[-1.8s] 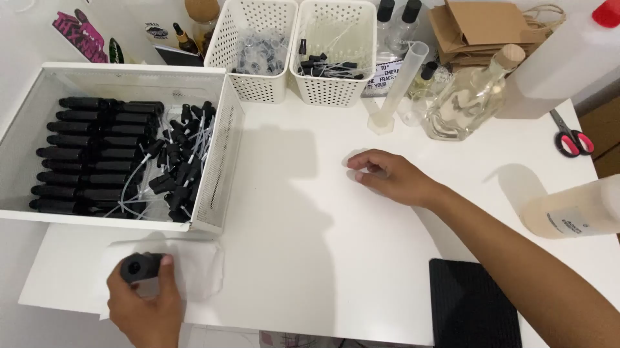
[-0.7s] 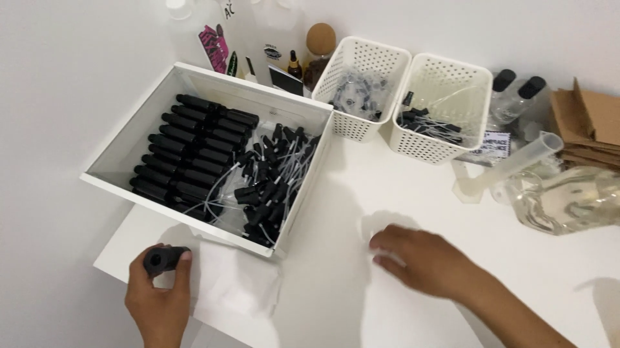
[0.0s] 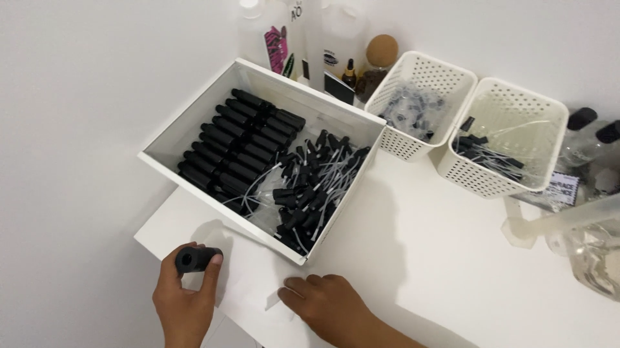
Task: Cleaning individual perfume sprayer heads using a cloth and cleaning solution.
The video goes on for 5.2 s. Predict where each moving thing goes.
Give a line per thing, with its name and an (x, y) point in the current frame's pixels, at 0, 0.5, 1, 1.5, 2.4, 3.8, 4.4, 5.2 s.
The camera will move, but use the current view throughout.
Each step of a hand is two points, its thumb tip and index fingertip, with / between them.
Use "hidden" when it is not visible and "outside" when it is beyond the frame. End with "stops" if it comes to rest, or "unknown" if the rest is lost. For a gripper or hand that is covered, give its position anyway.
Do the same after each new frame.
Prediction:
black bottle: (196, 259) (240, 300) (252, 279) (267, 282) (220, 246) (220, 246) (220, 247) (218, 242)
white tissue sheet: hidden (259, 266) (277, 262) (319, 292) (397, 296) (461, 271) (432, 271) (432, 271)
stack of white tissues: (252, 285) (252, 285) (260, 298) (280, 301) (344, 306) (298, 307) (285, 309) (285, 302)
left hand: (217, 259)/(195, 247) (265, 294)/(240, 280) (270, 278)/(259, 259) (282, 281)/(275, 265) (365, 307)/(371, 290) (298, 300)/(312, 279) (229, 262)/(215, 241) (260, 314)/(249, 304)
right hand: (307, 297)/(290, 294) (292, 282)/(289, 274) (316, 280)/(313, 269) (352, 275)/(349, 270) (422, 268)/(419, 266) (541, 280)/(553, 269) (461, 310)/(477, 296) (322, 328)/(331, 336)

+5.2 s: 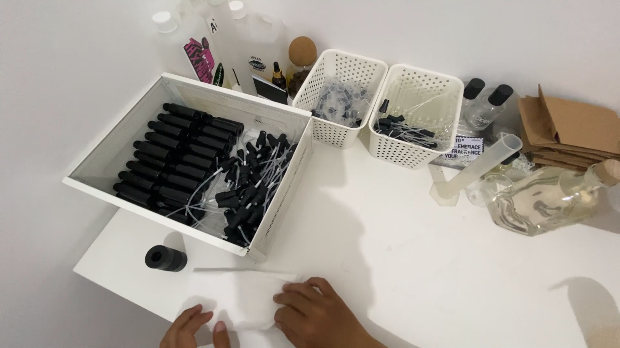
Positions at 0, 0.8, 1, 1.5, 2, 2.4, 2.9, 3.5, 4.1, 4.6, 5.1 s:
black bottle: (166, 258) (160, 275) (202, 288) (207, 281) stops
white tissue sheet: (383, 246) (383, 246) (383, 246) (383, 246) (401, 245) (417, 248) (389, 244) (393, 243) (402, 223) (396, 210) (412, 190)
stack of white tissues: (240, 302) (234, 304) (233, 280) stops
left hand: (220, 321)/(209, 314) (176, 275)/(143, 261) (216, 291)/(194, 274) (336, 292)/(327, 275) (386, 232)/(370, 215) (402, 259)/(396, 236) (368, 230)/(371, 227) (394, 214)/(386, 193) (407, 193)/(398, 196) (410, 176)/(403, 182) (373, 166)/(365, 180)
right hand: (274, 314)/(284, 320) (257, 324)/(263, 329) (284, 315)/(284, 309) (442, 248)/(468, 231) (468, 246)/(475, 228) (462, 251)/(474, 225) (455, 220)/(441, 206) (417, 244)/(418, 220) (438, 230)/(445, 205) (451, 210)/(420, 213) (458, 213)/(457, 193)

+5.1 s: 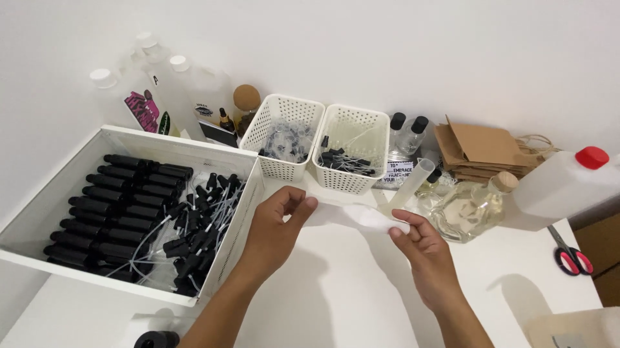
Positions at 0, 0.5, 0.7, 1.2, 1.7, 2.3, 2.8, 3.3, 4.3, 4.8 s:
white tissue sheet: (360, 215) (349, 229) (350, 223) (356, 231) (357, 235) (355, 253) (353, 253) (348, 257) (349, 264) (346, 265)
left hand: (312, 199)/(308, 212) (303, 206)/(298, 214) (304, 206)/(293, 196) (312, 222)/(313, 208) (313, 222)/(308, 216) (311, 217)/(311, 217) (307, 222)/(316, 230) (300, 222)/(302, 242) (328, 240)/(324, 260) (347, 269)/(333, 266)
right hand: (395, 232)/(394, 214) (410, 230)/(409, 213) (406, 233)/(407, 214) (406, 236)/(409, 223) (413, 236)/(411, 234) (413, 236)/(407, 235) (387, 247)/(389, 250) (387, 248)/(400, 266) (363, 258)/(368, 270) (362, 281)/(342, 270)

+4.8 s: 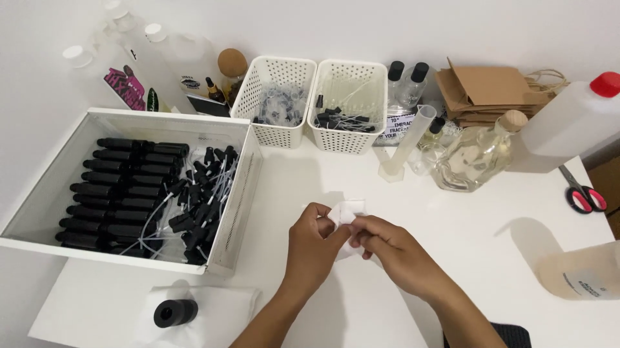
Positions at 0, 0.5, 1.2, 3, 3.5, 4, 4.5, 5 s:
white tissue sheet: (349, 222) (337, 213) (336, 206) (336, 206) (333, 212) (338, 222) (342, 220) (342, 228)
left hand: (349, 225)/(334, 224) (331, 213)/(321, 209) (331, 204)/(320, 202) (331, 204)/(319, 203) (330, 210)/(317, 209) (334, 213)/(321, 206) (343, 215)/(331, 211) (343, 218)/(341, 217)
right hand: (365, 236)/(345, 228) (471, 191)/(444, 155) (146, 158)/(157, 130) (334, 90)/(344, 65) unknown

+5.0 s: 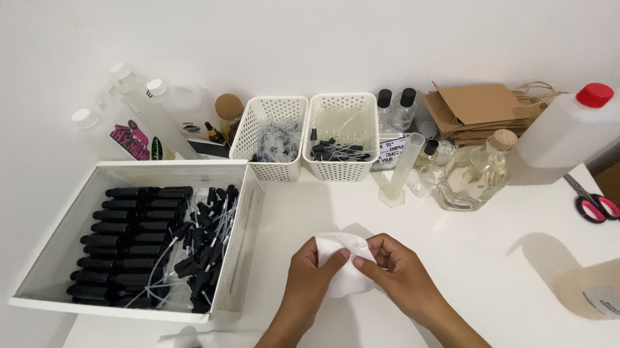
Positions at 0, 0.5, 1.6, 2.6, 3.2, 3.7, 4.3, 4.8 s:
white tissue sheet: (346, 261) (350, 258) (354, 262) (356, 261) (358, 259) (360, 263) (354, 268) (348, 268)
left hand: (345, 251)/(344, 250) (342, 244)/(334, 238) (349, 253)/(345, 255) (336, 238)/(333, 249) (341, 242)/(341, 252) (322, 255)/(320, 240) (337, 267)/(332, 263) (341, 258)/(338, 259)
right hand: (356, 259)/(362, 261) (361, 255)/(367, 260) (368, 257)/(368, 257) (377, 248)/(374, 250) (370, 252)/(369, 258) (373, 252)/(372, 251) (359, 265)/(358, 249) (358, 261)/(346, 256)

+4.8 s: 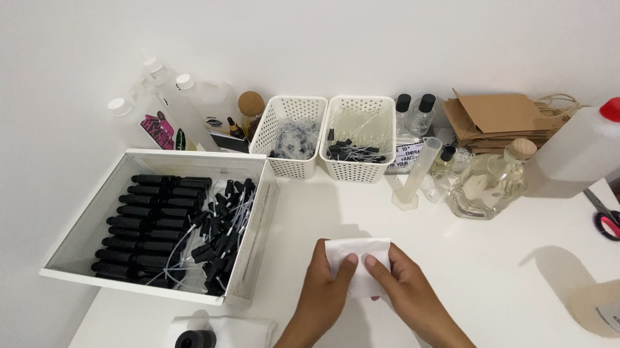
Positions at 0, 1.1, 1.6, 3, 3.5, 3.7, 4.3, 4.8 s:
white tissue sheet: (358, 264) (375, 255) (375, 255) (407, 235) (386, 248) (376, 249) (383, 256) (371, 245)
black sprayer head with tube: hidden hidden (215, 258) (344, 246) (368, 219) (359, 216) (315, 205) (352, 216)
left hand: (352, 254)/(348, 255) (283, 248)/(276, 234) (224, 256)/(216, 263) (352, 256)/(356, 248) (375, 229)/(375, 219) (367, 227)/(366, 217) (314, 209)/(318, 199) (351, 222)/(354, 206)
right hand: (368, 258)/(356, 253) (385, 250)/(376, 244) (386, 250)/(378, 241) (414, 241)/(418, 250) (406, 260)/(386, 242) (379, 237)/(380, 254) (384, 245)/(388, 258) (374, 239)/(366, 246)

